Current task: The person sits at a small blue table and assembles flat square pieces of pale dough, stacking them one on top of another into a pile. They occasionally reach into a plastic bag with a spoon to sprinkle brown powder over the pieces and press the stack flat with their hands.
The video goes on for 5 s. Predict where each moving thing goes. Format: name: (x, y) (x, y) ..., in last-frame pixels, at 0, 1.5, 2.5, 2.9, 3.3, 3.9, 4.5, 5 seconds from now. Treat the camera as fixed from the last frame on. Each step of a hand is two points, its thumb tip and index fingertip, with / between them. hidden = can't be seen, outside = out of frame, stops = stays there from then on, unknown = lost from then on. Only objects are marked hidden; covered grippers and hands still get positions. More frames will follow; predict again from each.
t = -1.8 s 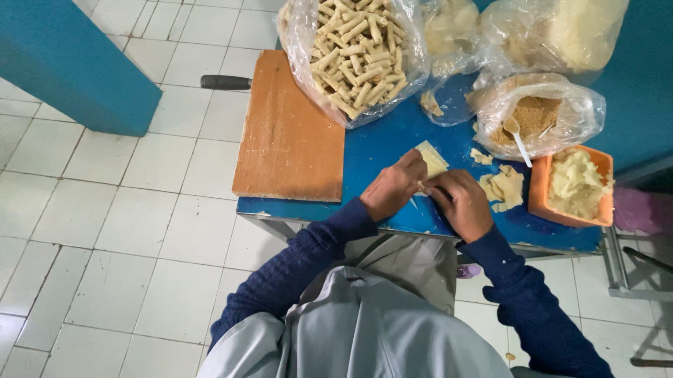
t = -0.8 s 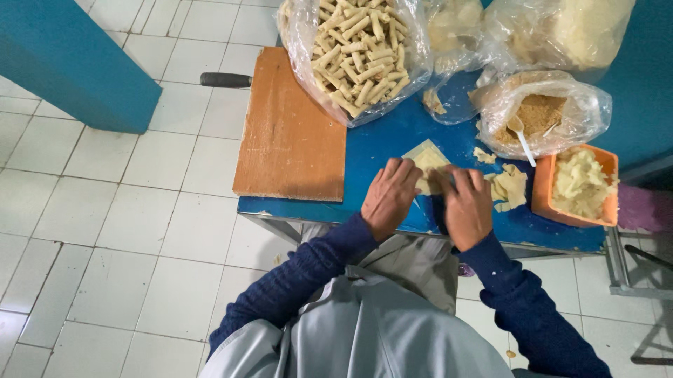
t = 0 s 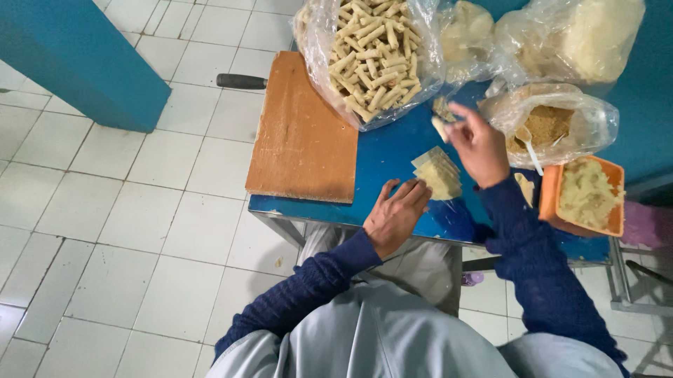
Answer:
pale dough wrapper with filling: (441, 128) hidden (392, 148) (409, 178) (419, 189) (422, 195) (429, 201) (431, 203)
left hand: (424, 213)/(430, 192) (428, 213)/(429, 203) (390, 164)/(388, 149) (402, 178)/(407, 172) (413, 190)/(418, 186) (417, 196)/(421, 191) (423, 205)/(426, 198) (422, 207)/(423, 200)
right hand: (450, 129)/(454, 104) (353, 92)/(359, 80) (401, 153)/(404, 139) (459, 190)/(464, 176) (555, 233)/(567, 227) (549, 226)/(561, 224) (439, 217)/(436, 195) (433, 214)/(440, 197)

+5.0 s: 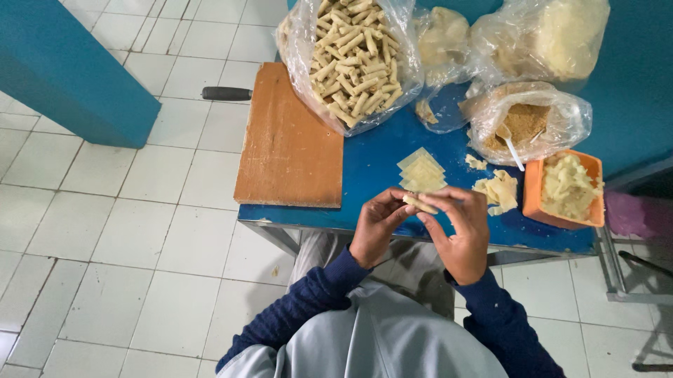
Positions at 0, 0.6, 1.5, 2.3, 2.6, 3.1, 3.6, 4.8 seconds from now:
white plastic spoon: (510, 146) (507, 148) (504, 150) (492, 166) (443, 191) (438, 188) (441, 189) (509, 144)
left hand: (411, 208)/(411, 201) (389, 195)/(387, 188) (408, 194)/(397, 178) (410, 193)/(408, 186) (410, 189)/(408, 186) (408, 187)/(406, 176) (412, 186)/(411, 174) (403, 190)/(407, 174)
right hand: (421, 215)/(427, 198) (467, 109)/(466, 91) (512, 158)/(510, 153) (513, 185)/(509, 174) (471, 200)/(464, 192) (470, 194)/(463, 188) (477, 198)/(469, 189) (445, 191)/(448, 190)

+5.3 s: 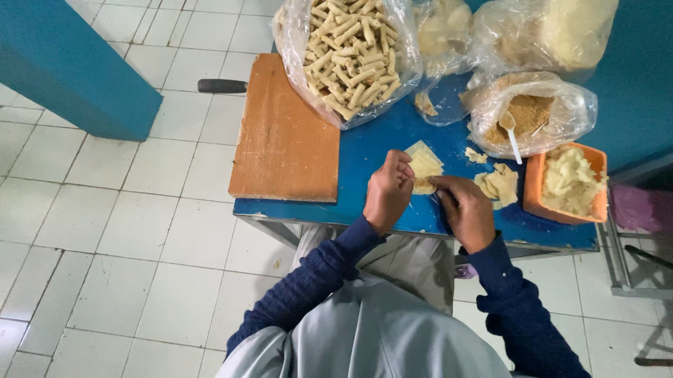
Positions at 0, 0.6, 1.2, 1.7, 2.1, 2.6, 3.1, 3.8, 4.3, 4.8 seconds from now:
pale dough wrapper: (424, 175) (420, 175) (419, 177) (425, 177) (423, 180) (425, 177) (425, 180) (425, 177) (420, 166) (419, 161)
left hand: (409, 178)/(406, 162) (398, 183)/(396, 179) (400, 183)/(398, 182) (414, 182)/(411, 171) (422, 199)/(417, 174) (414, 177)/(415, 175) (420, 182)/(418, 178) (415, 172)/(415, 171) (401, 172)/(400, 155) (410, 172)/(400, 154)
right hand: (440, 190)/(435, 180) (438, 190)/(432, 178) (438, 189)/(432, 179) (436, 190)/(435, 178) (434, 186)/(434, 181) (432, 172)/(433, 170) (430, 184)/(429, 176) (427, 180)/(428, 170) (436, 177)/(424, 159) (425, 164)/(421, 134)

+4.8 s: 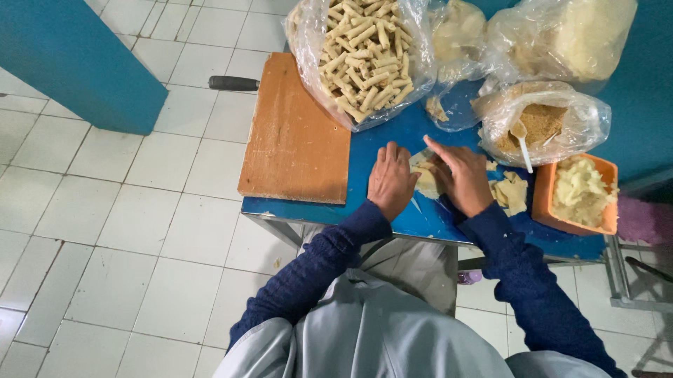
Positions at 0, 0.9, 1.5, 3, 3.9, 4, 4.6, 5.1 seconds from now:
white plastic spoon: (523, 145) (519, 145) (528, 147) (429, 216) (520, 145) stops
pale dough wrapper: (428, 184) (454, 174) (419, 212) (419, 212) (419, 212) (419, 212) (403, 213) (404, 212)
left hand: (417, 177)/(407, 158) (441, 169)/(435, 165) (396, 191)/(402, 177) (388, 203)/(386, 203) (390, 210)/(388, 200) (391, 210)/(388, 201) (396, 207)/(394, 204) (408, 232)/(404, 206)
right hand: (433, 169)/(429, 139) (526, 158)/(529, 150) (541, 159)/(539, 151) (459, 231)/(444, 215) (439, 217)/(442, 207) (433, 217)/(439, 208) (433, 213)/(432, 206) (425, 223)/(423, 215)

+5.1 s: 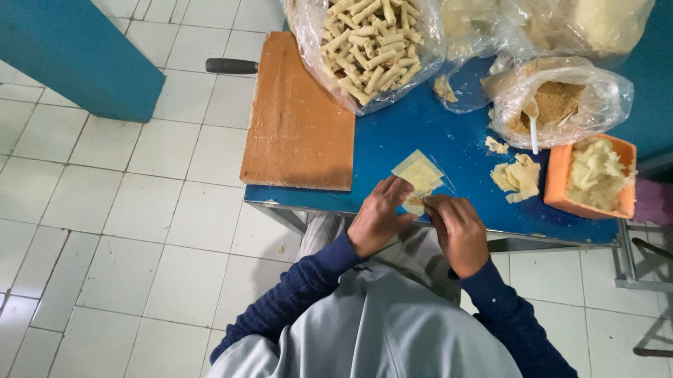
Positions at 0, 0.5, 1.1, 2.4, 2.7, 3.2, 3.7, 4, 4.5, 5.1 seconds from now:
pale dough wrapper: (416, 201) (419, 195) (416, 199) (420, 191) (421, 191) (422, 185) (422, 176) (419, 170) (436, 160) (394, 59)
pale dough wrapper: (420, 173) (420, 173) (420, 173) (420, 173) (420, 173) (420, 173) (420, 173) (420, 173) (420, 173) (445, 170)
left hand: (414, 217)/(411, 191) (413, 198)/(412, 193) (414, 205)/(413, 195) (414, 195)/(413, 190) (411, 192)/(409, 186) (412, 186)/(413, 179) (413, 178)/(412, 168) (405, 182)/(397, 162) (406, 179)/(403, 169) (430, 174)/(438, 158)
right hand: (432, 209)/(429, 200) (433, 197)/(433, 194) (423, 202)/(422, 193) (424, 195)/(426, 189) (426, 195)/(429, 186) (427, 189)/(430, 182) (438, 192)/(433, 176) (433, 177)/(432, 167) (449, 158)/(436, 155) (539, 139)/(549, 132)

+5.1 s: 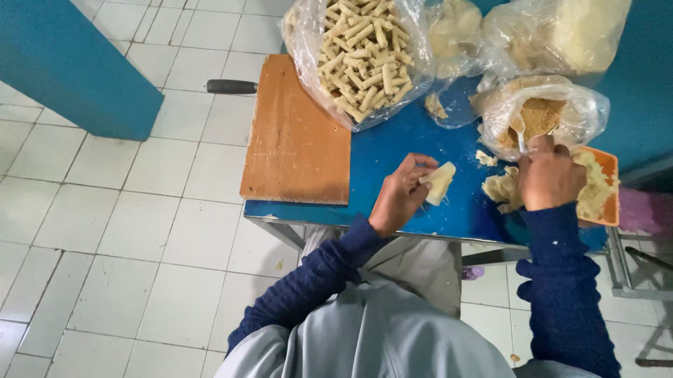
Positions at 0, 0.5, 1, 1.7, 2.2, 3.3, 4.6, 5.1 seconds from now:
white plastic spoon: (520, 138) (523, 146) (536, 144) (431, 197) (428, 200) (524, 136) stops
pale dough wrapper: (439, 183) (413, 192) (411, 192) (411, 192) (411, 192) (413, 192) (413, 189) (410, 195)
left hand: (424, 187)/(432, 172) (394, 198)/(406, 167) (390, 202)/(393, 173) (391, 202)/(391, 194) (391, 195)/(391, 191) (403, 207)/(402, 189) (403, 196)/(404, 193) (403, 197)/(404, 191)
right hand: (527, 152)/(537, 145) (532, 157)/(530, 152) (552, 159)/(550, 155) (459, 210)/(448, 199) (471, 221)/(451, 205) (492, 168)/(489, 159) (422, 194)/(424, 191) (416, 196)/(416, 188)

